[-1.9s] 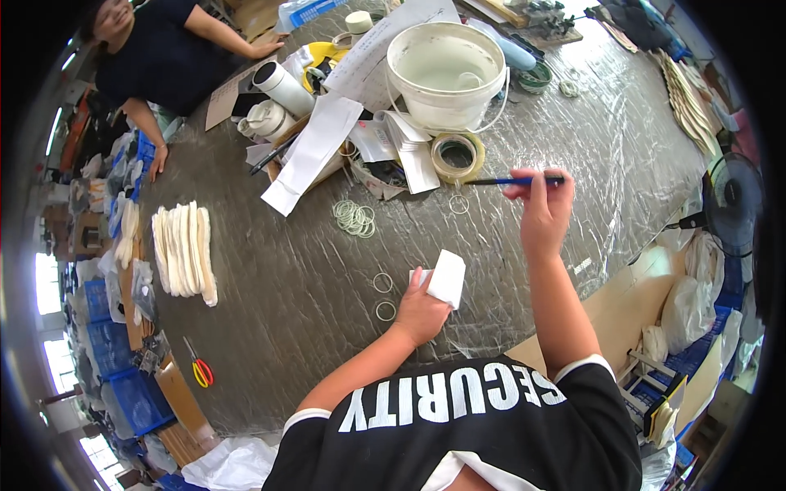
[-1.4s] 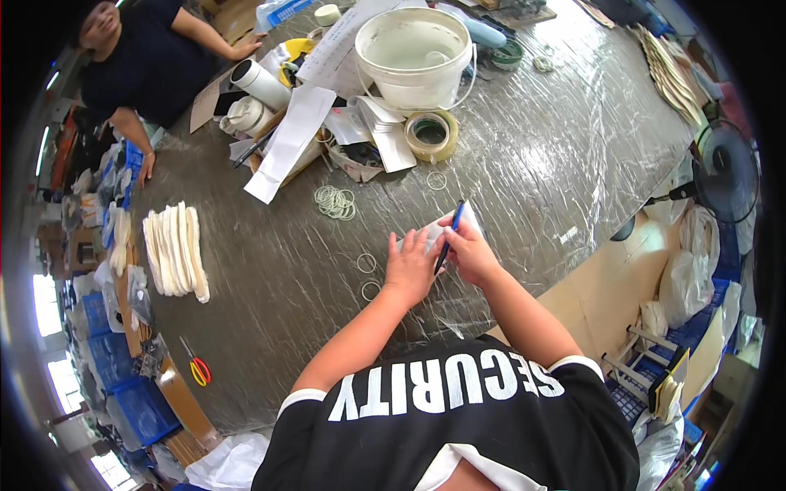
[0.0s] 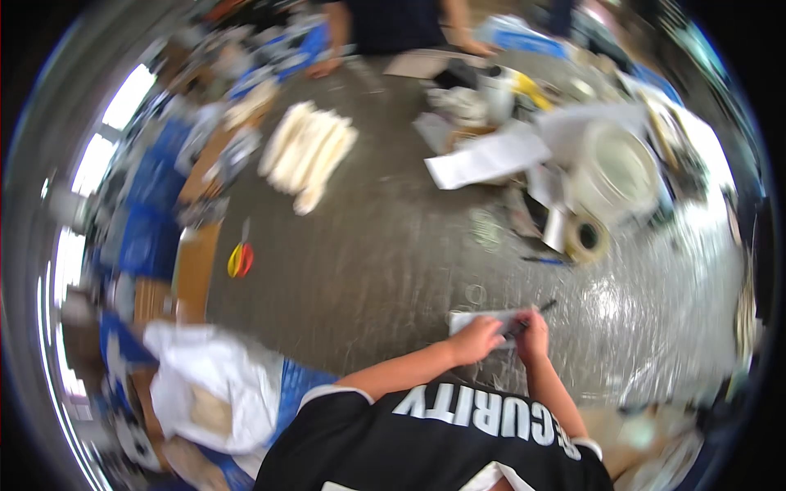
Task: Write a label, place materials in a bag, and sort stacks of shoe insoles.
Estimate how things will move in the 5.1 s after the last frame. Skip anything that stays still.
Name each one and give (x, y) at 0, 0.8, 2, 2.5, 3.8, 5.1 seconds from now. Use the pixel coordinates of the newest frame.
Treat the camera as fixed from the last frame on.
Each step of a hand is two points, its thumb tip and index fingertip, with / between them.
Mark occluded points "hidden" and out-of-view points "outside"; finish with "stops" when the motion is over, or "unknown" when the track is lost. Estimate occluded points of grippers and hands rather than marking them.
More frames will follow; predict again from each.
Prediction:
white paper label: (481, 327) (481, 327) (481, 327) (544, 308) (552, 310) (551, 304)
black marker: (528, 319) (516, 358) (552, 345) (586, 324) (572, 287) (571, 288)
black marker cap: (507, 334) (497, 341) (501, 338) (527, 341) (529, 330) (527, 326)
left hand: (500, 341)/(500, 327) (491, 351)/(497, 333) (497, 342)/(499, 340) (520, 344)/(525, 338) (521, 336)/(525, 327) (519, 331)/(524, 322)
right hand: (525, 311)/(517, 317) (529, 344)/(507, 346) (549, 328)/(539, 325) (579, 315)/(575, 308) (563, 300)/(566, 293) (553, 300)/(560, 298)

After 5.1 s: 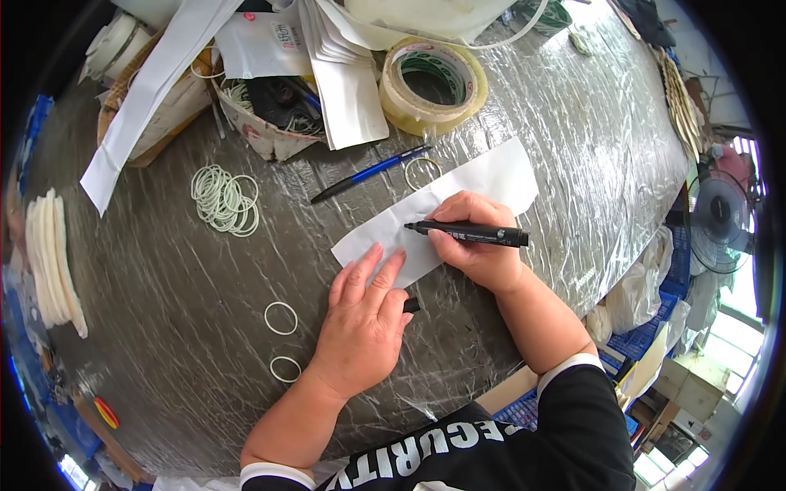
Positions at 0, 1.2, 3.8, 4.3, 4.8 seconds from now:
black marker: (469, 232) (462, 232) (487, 217) (490, 218) (502, 208)
right hand: (431, 233)/(443, 224) (426, 237)/(437, 228) (456, 212)/(465, 212) (459, 219)/(468, 220) (471, 204)/(476, 205)

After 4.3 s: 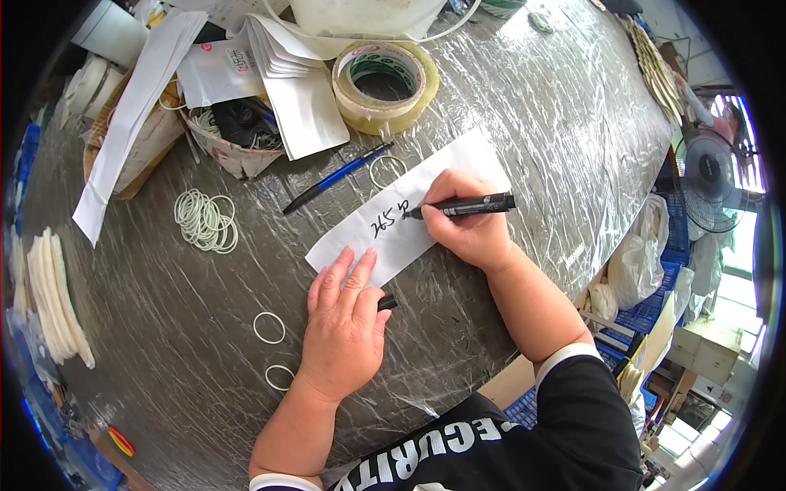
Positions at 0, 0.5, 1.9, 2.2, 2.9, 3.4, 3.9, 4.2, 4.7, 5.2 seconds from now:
white paper label: hidden hidden (400, 219) (399, 219) (413, 239) (413, 239) (401, 236) (451, 187) (418, 267) (459, 490)
black marker: (461, 206) (472, 194) (481, 187) (492, 181) (455, 266) (438, 268) (207, 254) (78, 153) (63, 168) hidden
black marker cap: hidden hidden (384, 301) (383, 301) (370, 282) (388, 285) hidden hidden hidden hidden
right hand: (430, 211)/(438, 211) (440, 195)/(445, 195) (449, 185)/(457, 186) (456, 187)/(465, 193) (439, 261)/(443, 259) (412, 273)/(421, 273) (450, 240)/(463, 211) (439, 230)/(453, 213) (436, 253)/(442, 247) (429, 398)/(419, 377)

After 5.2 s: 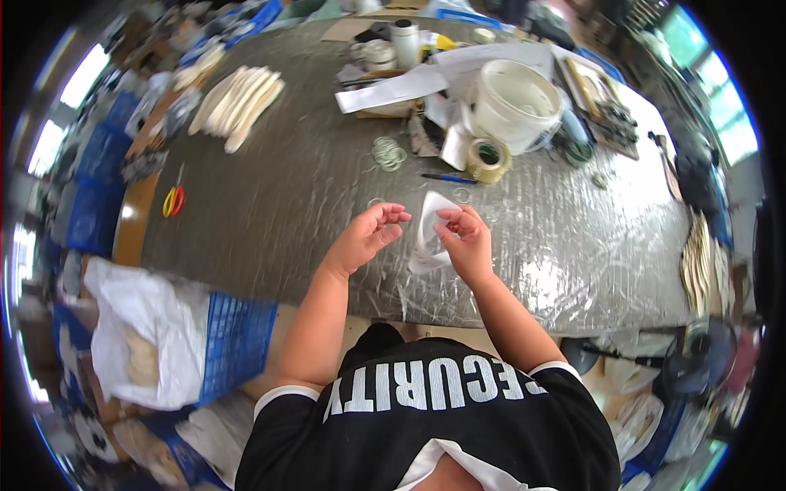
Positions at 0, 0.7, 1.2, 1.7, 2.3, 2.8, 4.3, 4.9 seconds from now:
white paper label: (432, 230) (237, 359) (181, 429) (159, 360) (164, 351) (162, 351) (144, 360) (155, 355)
left hand: (401, 234)/(404, 213) (237, 351)/(241, 343) (178, 435)/(176, 430) (157, 368)/(157, 367) (167, 366)/(169, 367) (157, 358)/(160, 360) (154, 373)/(154, 372) (153, 357)/(142, 353)
right hand: (436, 228)/(440, 215) (253, 351)/(236, 346) (191, 366)/(183, 363) (157, 349)/(157, 349) (161, 351)/(156, 348) (160, 348)/(156, 347) (165, 339)/(161, 334) (175, 342)/(172, 341)

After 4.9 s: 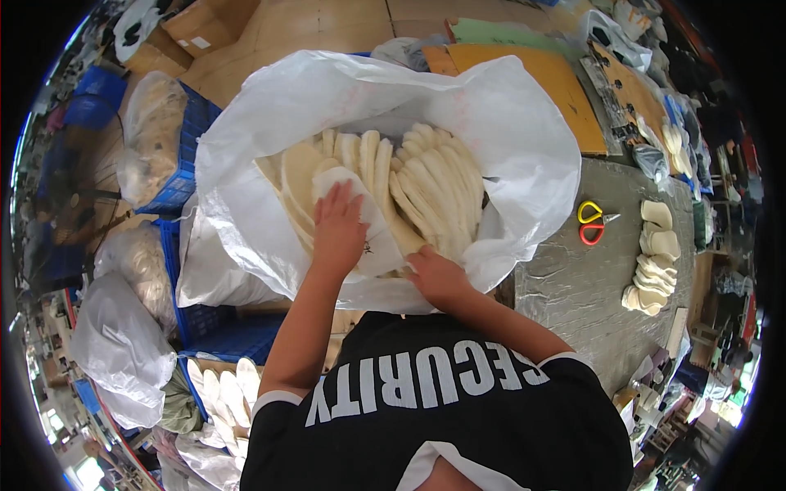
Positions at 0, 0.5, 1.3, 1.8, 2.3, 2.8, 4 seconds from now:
white paper label: (366, 230) (356, 225) (358, 214) (374, 222) (384, 234) stops
stack of cream insoles: (338, 178) (348, 185) (348, 178) (339, 184) (340, 199) (344, 187) (340, 195)
stack of cream insoles: (437, 187) (437, 187) (427, 160) (434, 169) stops
left hand: (361, 226)/(356, 197) (330, 202)/(308, 182) (331, 172)/(333, 161) (339, 183)/(310, 173) (299, 215)/(281, 215) (309, 184)/(299, 174) (275, 229)/(256, 200)
right hand: (413, 279)/(410, 266) (459, 230)/(459, 231) (420, 200)/(451, 161) (384, 218)/(388, 182) (409, 241)/(408, 213) (413, 235)/(410, 220) (552, 197)/(551, 184)

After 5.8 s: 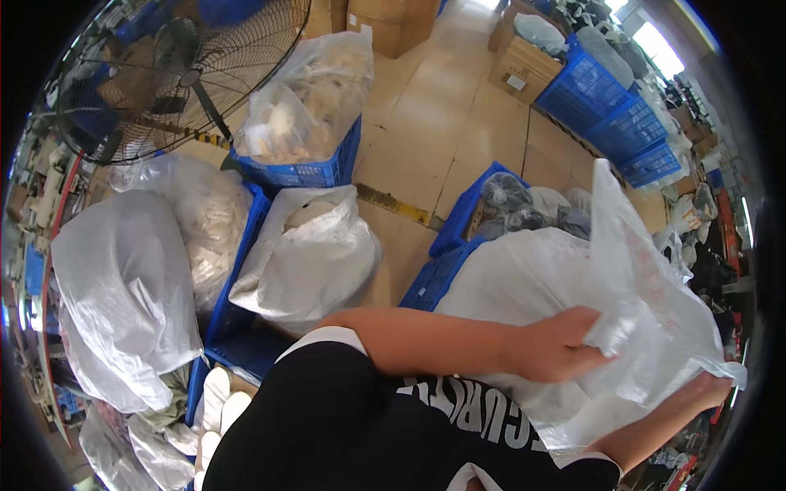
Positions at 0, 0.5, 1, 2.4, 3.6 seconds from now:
white woven sack: (577, 325) (579, 281) (511, 150) (397, 143) (408, 173)
left hand: (606, 360)/(612, 363) (572, 480)/(605, 463) (465, 412)/(527, 354) (338, 175)/(341, 177) (321, 180)/(318, 184)

